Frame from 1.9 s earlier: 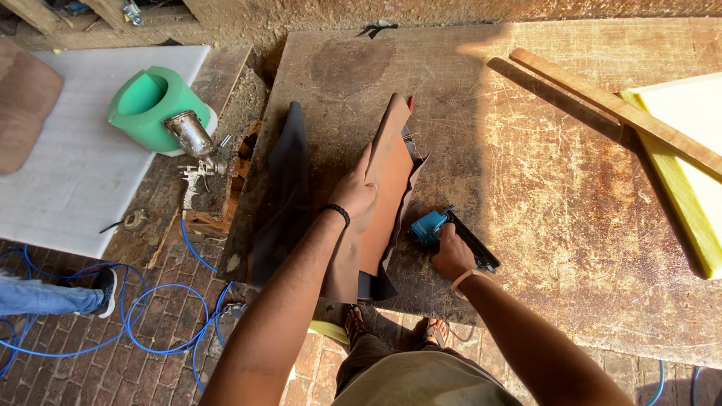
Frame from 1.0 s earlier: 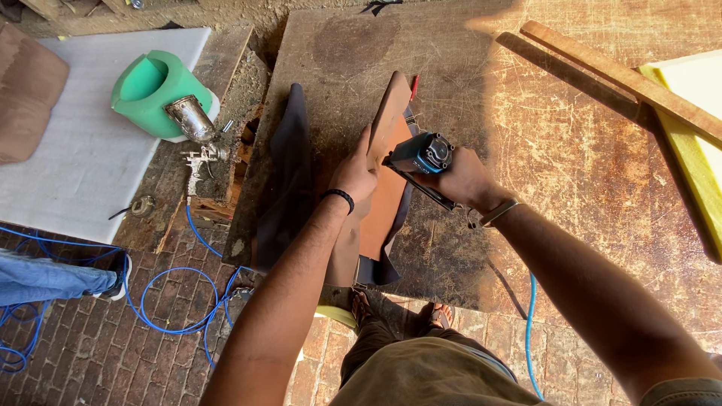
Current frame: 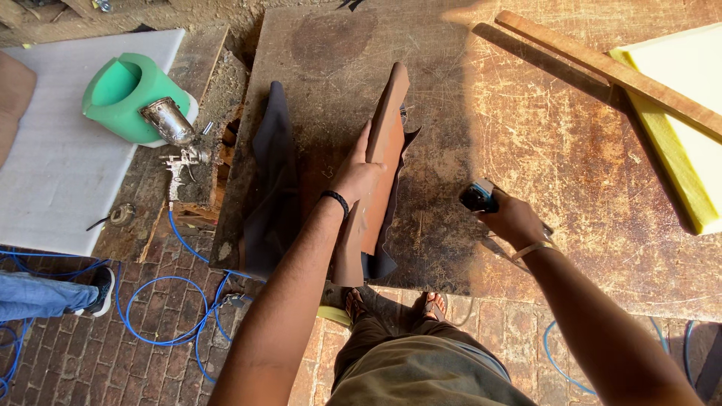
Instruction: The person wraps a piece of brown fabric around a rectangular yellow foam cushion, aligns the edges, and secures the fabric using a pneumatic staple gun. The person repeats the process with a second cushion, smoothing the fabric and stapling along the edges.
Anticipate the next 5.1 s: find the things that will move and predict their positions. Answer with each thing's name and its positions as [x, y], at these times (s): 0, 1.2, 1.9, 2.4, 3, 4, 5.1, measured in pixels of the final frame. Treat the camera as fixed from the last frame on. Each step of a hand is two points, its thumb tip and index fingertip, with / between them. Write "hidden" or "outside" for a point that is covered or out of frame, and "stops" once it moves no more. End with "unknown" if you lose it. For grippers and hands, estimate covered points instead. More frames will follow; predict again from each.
brown fabric cushion with gold stripe: [372, 180] [454, 215] [454, 215] [454, 215] [475, 227] [589, 74] [581, 101]
blue pneumatic staple gun: [487, 203] [617, 283] [654, 295] [600, 263] [612, 254] [619, 255] [619, 255]
yellow rectangular foam pad: [679, 113] [679, 113] [679, 113] [679, 113] [679, 113] [679, 113] outside
long wooden straightedge: [620, 74] [620, 74] [620, 74] [620, 74] [620, 74] [620, 74] outside
left hand: [382, 166]/[369, 119] [549, 281]/[557, 228] [589, 288]/[592, 255] [544, 246]/[536, 275] [446, 223]/[415, 215] [542, 64]/[519, 67] [684, 174]/[655, 184]
right hand: [480, 218]/[488, 206] [607, 274]/[577, 257] [636, 300]/[609, 281] [608, 262]/[577, 248] [546, 257]/[599, 243] outside/[710, 218] outside

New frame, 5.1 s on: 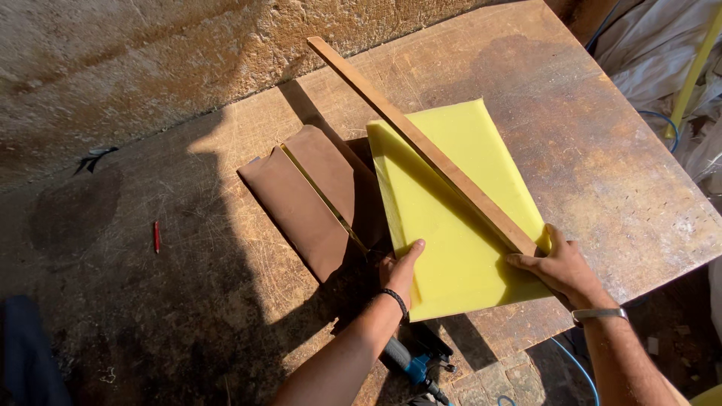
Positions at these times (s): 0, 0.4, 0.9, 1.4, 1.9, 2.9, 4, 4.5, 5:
yellow rectangular foam pad: [460, 210] [303, 300] [251, 320] [244, 331] stops
long wooden straightedge: [449, 171] [293, 263] [236, 277] [217, 297] [226, 313] [226, 304] [206, 307] [219, 291] [232, 321]
red pen: [156, 236] [156, 236] [156, 236] [156, 236] [156, 236] [156, 236] [156, 236] [166, 228] [223, 403]
left hand: [421, 242]/[417, 245] [260, 357]/[271, 350] [236, 363]/[236, 363] [240, 347]/[220, 324] [252, 332]/[225, 299] [257, 335]/[224, 300] [201, 286]/[198, 275] [190, 236]/[186, 238] [236, 395]/[240, 383]
right hand: [511, 259]/[544, 229] [354, 381]/[390, 344] [289, 388]/[303, 361] [237, 402]/[255, 375] outside outside outside/[230, 397] [212, 394]/[226, 378] [261, 372]/[255, 370]

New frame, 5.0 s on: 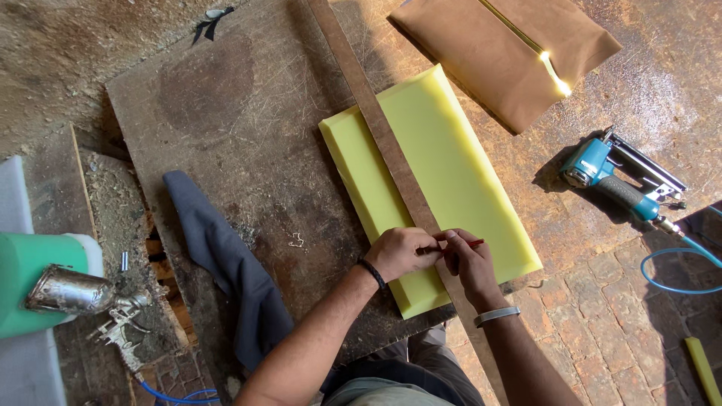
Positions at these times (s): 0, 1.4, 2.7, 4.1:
red pen: [453, 246] hidden hidden [402, 135]
left hand: [436, 252]/[432, 243] [413, 200]/[393, 175] [420, 204]/[399, 175] [434, 244]/[411, 184]
right hand: [453, 231]/[439, 233] [445, 320]/[463, 290] [447, 319]/[467, 290] [406, 142]/[407, 137]

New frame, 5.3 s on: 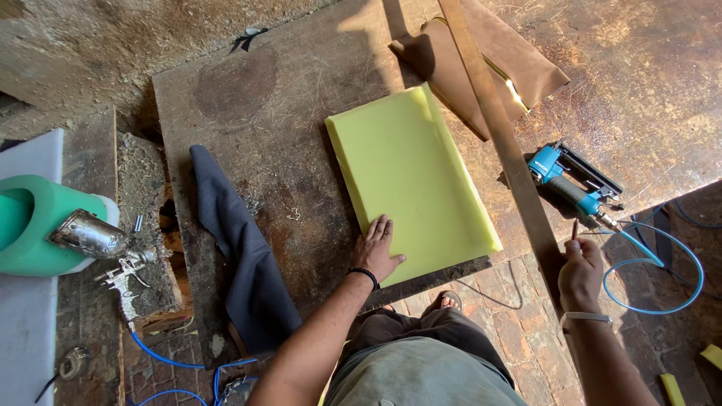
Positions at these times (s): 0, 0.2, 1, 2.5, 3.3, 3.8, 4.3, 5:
long wooden straightedge: [514, 169] [576, 133] [581, 56] stops
red pen: [575, 230] [637, 191] [442, 205] [262, 212] stops
metal spray gun with cup: [113, 254] [113, 254] [113, 254] [136, 247] [412, 177] [389, 127] [416, 185] [421, 163]
dark blue air hose: [161, 358] [161, 358] [161, 358] [197, 358] [445, 319] [415, 293] [447, 330] [445, 318]
left hand: [404, 257]/[387, 219] [403, 259]/[384, 219] [402, 273]/[368, 245] [183, 282]/[177, 286] [453, 332]/[446, 334] [416, 326]/[410, 322] [418, 346]/[415, 339] [421, 338]/[417, 333]
right hand: [573, 240]/[566, 243] [633, 194]/[628, 198] [449, 208]/[448, 206] [305, 272]/[311, 266] [407, 211]/[407, 207] [382, 166]/[385, 165] [411, 222]/[412, 219] [412, 205]/[413, 190]

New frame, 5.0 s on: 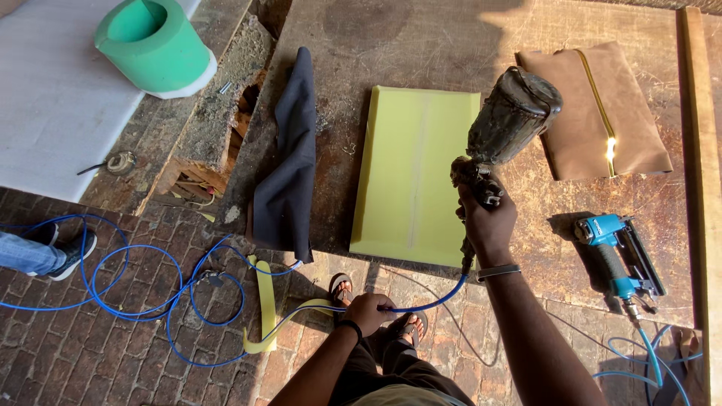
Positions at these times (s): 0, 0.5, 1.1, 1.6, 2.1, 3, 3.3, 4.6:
red pen: [324, 136] [324, 136] [324, 136] [324, 136] [324, 136] [324, 136] [322, 133] [138, 118]
metal spray gun with cup: [496, 147] [440, 192] [216, 97] [205, 114] [185, 98] stops
dark grey-backed fabric piece: [289, 164] [289, 164] [289, 164] [289, 164] [298, 157] [283, 170] [278, 171] [281, 142]
dark blue air hose: [429, 306] [403, 341] [155, 186] [189, 194] stops
left hand: [394, 318]/[392, 312] [366, 329]/[367, 322] [233, 167]/[235, 167] [218, 171]/[217, 161] [292, 162]/[291, 152] [290, 173]/[288, 172] [288, 183]/[287, 180] [296, 142]/[308, 144]
right hand: [462, 187]/[470, 176] [424, 230]/[428, 224] [207, 157]/[238, 125] [300, 176]/[313, 165] [310, 180]/[339, 172] [298, 182]/[303, 183] [324, 145]/[332, 147] [306, 186]/[306, 171]

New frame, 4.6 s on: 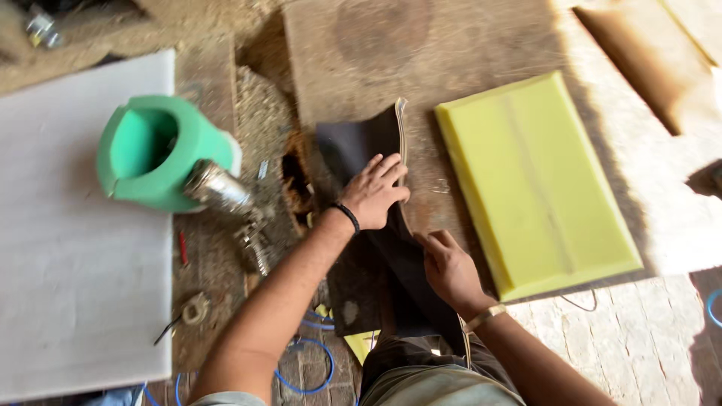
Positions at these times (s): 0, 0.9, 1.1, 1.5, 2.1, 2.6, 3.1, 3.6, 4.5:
dark grey-backed fabric piece: [389, 220] [498, 211] [501, 193] [497, 186] [499, 184] [523, 169] [519, 167] [517, 189] [539, 168]
left hand: [385, 205]/[398, 202] [466, 85]/[454, 65] [476, 75]/[468, 51] [475, 90]/[469, 72] [472, 88]/[466, 71] [514, 124]/[515, 104] [535, 253]/[533, 222] [488, 309]/[497, 272] [548, 243]/[534, 186]
right hand: [429, 253]/[418, 236] [520, 249]/[503, 245] [524, 226]/[507, 222] [524, 221]/[512, 219] [524, 219]/[518, 215] [531, 230]/[533, 250] [547, 300]/[541, 308] [552, 288]/[552, 283] [563, 217]/[551, 219]

